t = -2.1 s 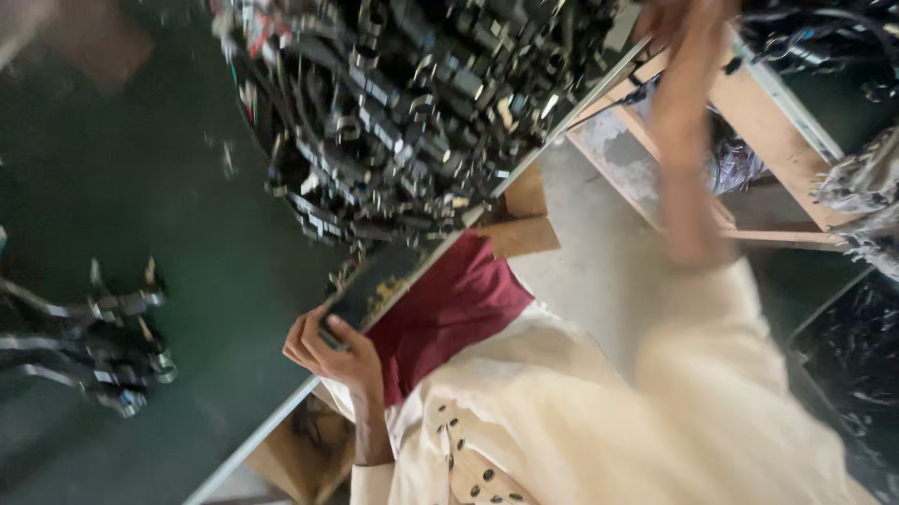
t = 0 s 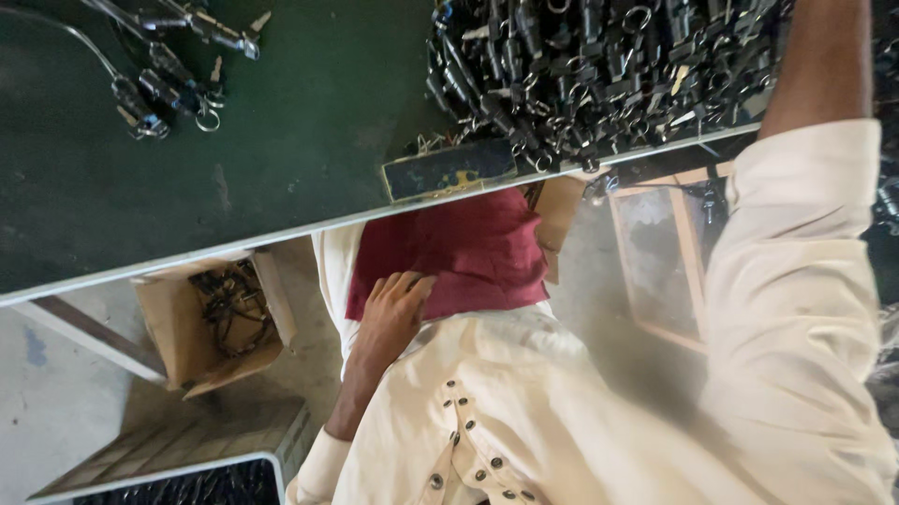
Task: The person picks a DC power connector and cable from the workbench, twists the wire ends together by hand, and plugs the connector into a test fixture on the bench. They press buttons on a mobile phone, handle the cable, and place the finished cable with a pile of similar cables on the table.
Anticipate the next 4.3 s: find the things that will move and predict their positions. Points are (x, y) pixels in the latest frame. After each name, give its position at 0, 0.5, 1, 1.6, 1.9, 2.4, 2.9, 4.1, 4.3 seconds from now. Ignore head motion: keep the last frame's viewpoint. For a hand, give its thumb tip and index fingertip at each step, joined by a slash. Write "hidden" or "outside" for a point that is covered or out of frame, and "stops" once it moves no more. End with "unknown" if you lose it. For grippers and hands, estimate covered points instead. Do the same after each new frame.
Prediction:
black key switch with cable and connector: hidden (556, 54) (549, 68) (459, 178) (448, 208) (446, 199) (440, 198) (440, 192) (436, 191)
left hand: (423, 297)/(433, 279) (467, 194)/(472, 155) outside (464, 184)/(488, 184) (457, 220)/(472, 220) (448, 209)/(467, 204) (440, 200)/(450, 193) (441, 208)/(419, 190) (437, 204)/(430, 186)

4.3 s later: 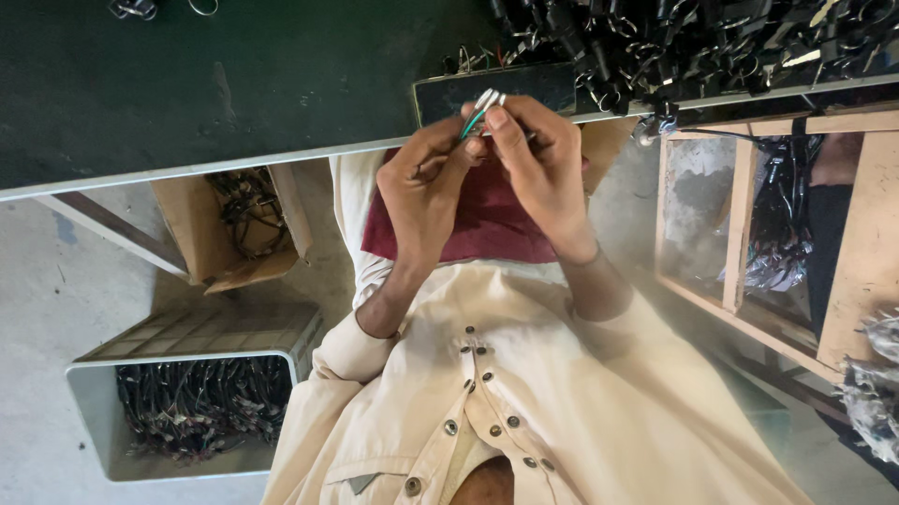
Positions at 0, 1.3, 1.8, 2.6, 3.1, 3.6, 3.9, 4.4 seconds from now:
black key switch with cable and connector: (475, 126) (486, 145) (491, 140) (492, 155) (498, 146) (470, 146) (418, 143) (422, 161)
left hand: (473, 141)/(468, 118) (490, 156)/(488, 152) (493, 154)/(488, 150) (493, 164)/(494, 160) (496, 159)/(501, 160) (469, 158)/(478, 163) (372, 146)/(396, 154) (463, 223)/(487, 185)
right hand: (493, 109)/(475, 103) (505, 131)/(492, 133) (502, 133)/(497, 132) (512, 137)/(511, 141) (507, 149)/(513, 138) (534, 149)/(520, 134) (468, 257)/(452, 219) (505, 215)/(494, 182)

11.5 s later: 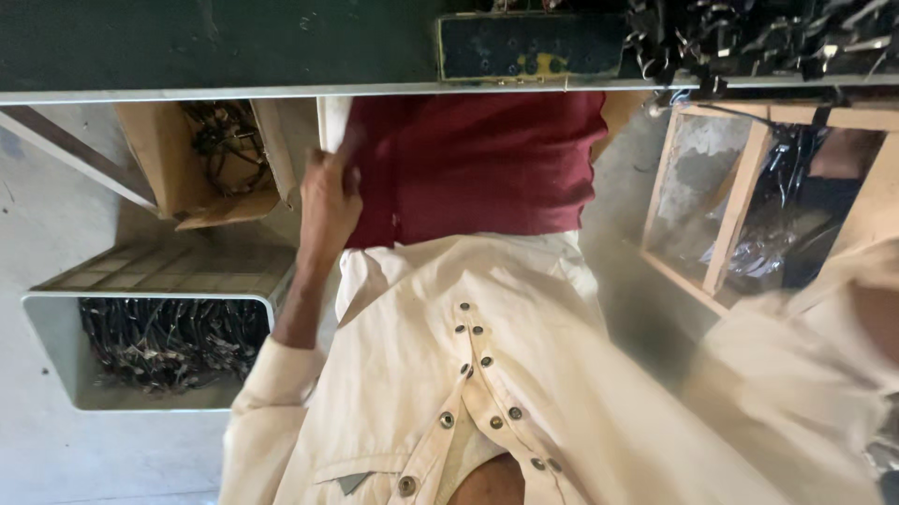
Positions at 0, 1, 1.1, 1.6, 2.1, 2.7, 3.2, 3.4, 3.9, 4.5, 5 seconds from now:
black key switch with cable and connector: hidden (506, 113) (486, 124) (491, 128) (507, 161) (482, 123) (471, 124) (489, 128) (489, 150) (491, 136) (492, 139)
left hand: (358, 168)/(357, 125) (478, 150)/(468, 96) (499, 112)/(516, 93) (496, 135)/(500, 145) (513, 172)/(514, 184) (474, 130)/(502, 127) (460, 125)/(490, 114) (483, 142)/(488, 123) (490, 141)/(491, 125) (501, 139)/(504, 133) (503, 138)/(504, 148)
right hand: (850, 236)/(847, 195) (521, 175)/(508, 162) (484, 194)/(472, 170) (505, 92)/(495, 91) (534, 97)/(521, 95) (520, 95)/(497, 99) (520, 113)/(508, 91) (489, 129)/(497, 103) (512, 121)/(499, 110) (520, 111)/(502, 100) (507, 121)/(496, 116)

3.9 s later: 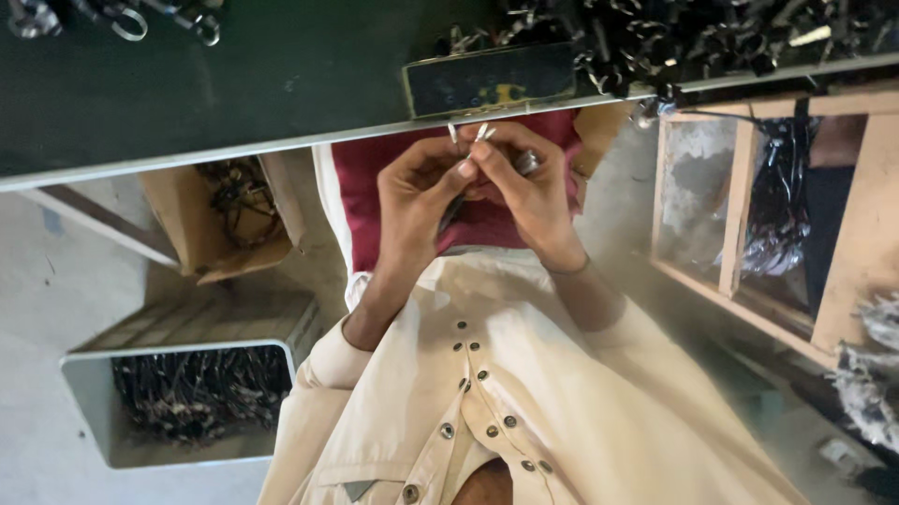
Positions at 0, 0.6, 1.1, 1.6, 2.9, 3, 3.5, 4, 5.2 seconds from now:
black key switch with cable and connector: (465, 175) (465, 162) (466, 165) (470, 165) (494, 179) (495, 180) (498, 162) (489, 179) (493, 184)
left hand: (465, 166)/(465, 152) (475, 164)/(478, 158) (476, 163)/(479, 172) (481, 164)/(480, 173) (500, 138)/(498, 149) (500, 137)/(499, 150) (497, 125)/(491, 131) (476, 126)/(477, 132) (477, 128)/(471, 144)
right hand: (481, 147)/(470, 139) (486, 136)/(470, 129) (476, 147)/(467, 143) (475, 149)/(477, 154) (548, 146)/(534, 154) (547, 144)/(532, 156) (520, 136)/(520, 156) (513, 113)/(502, 128) (498, 122)/(494, 126)

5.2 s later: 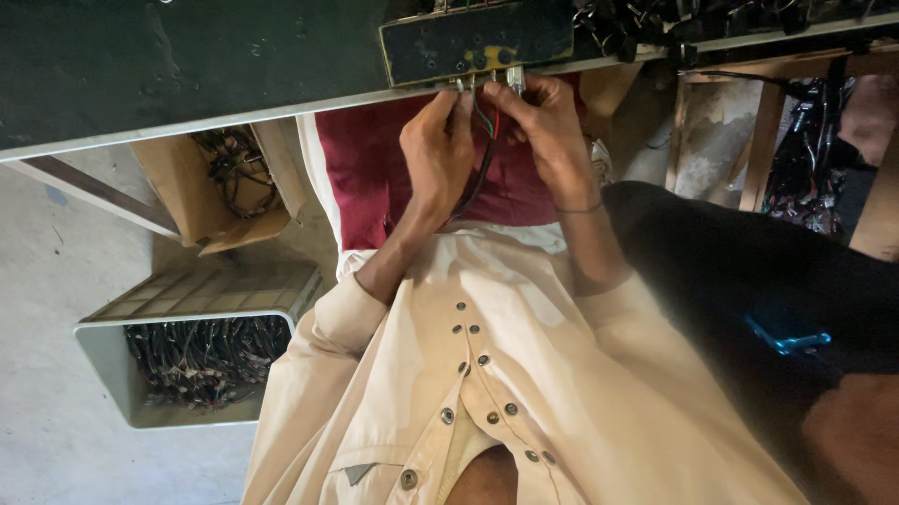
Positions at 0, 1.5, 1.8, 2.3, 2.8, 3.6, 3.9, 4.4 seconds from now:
black key switch with cable and connector: (486, 157) (482, 151) (480, 150) (444, 145) (445, 150) (444, 135) stops
left hand: (468, 95)/(462, 113) (461, 78)/(470, 94) (465, 77)/(471, 96) (517, 205)/(535, 173) (538, 193)/(528, 165) (524, 168)/(514, 128) (526, 173)/(516, 135) (515, 161)/(510, 127)
right hand: (492, 88)/(488, 92) (439, 162)/(432, 137) (481, 182)/(464, 153) (553, 203)/(541, 185) (645, 187)/(644, 153) (573, 129)/(601, 85) (574, 137)/(602, 100) (556, 122)/(576, 94)

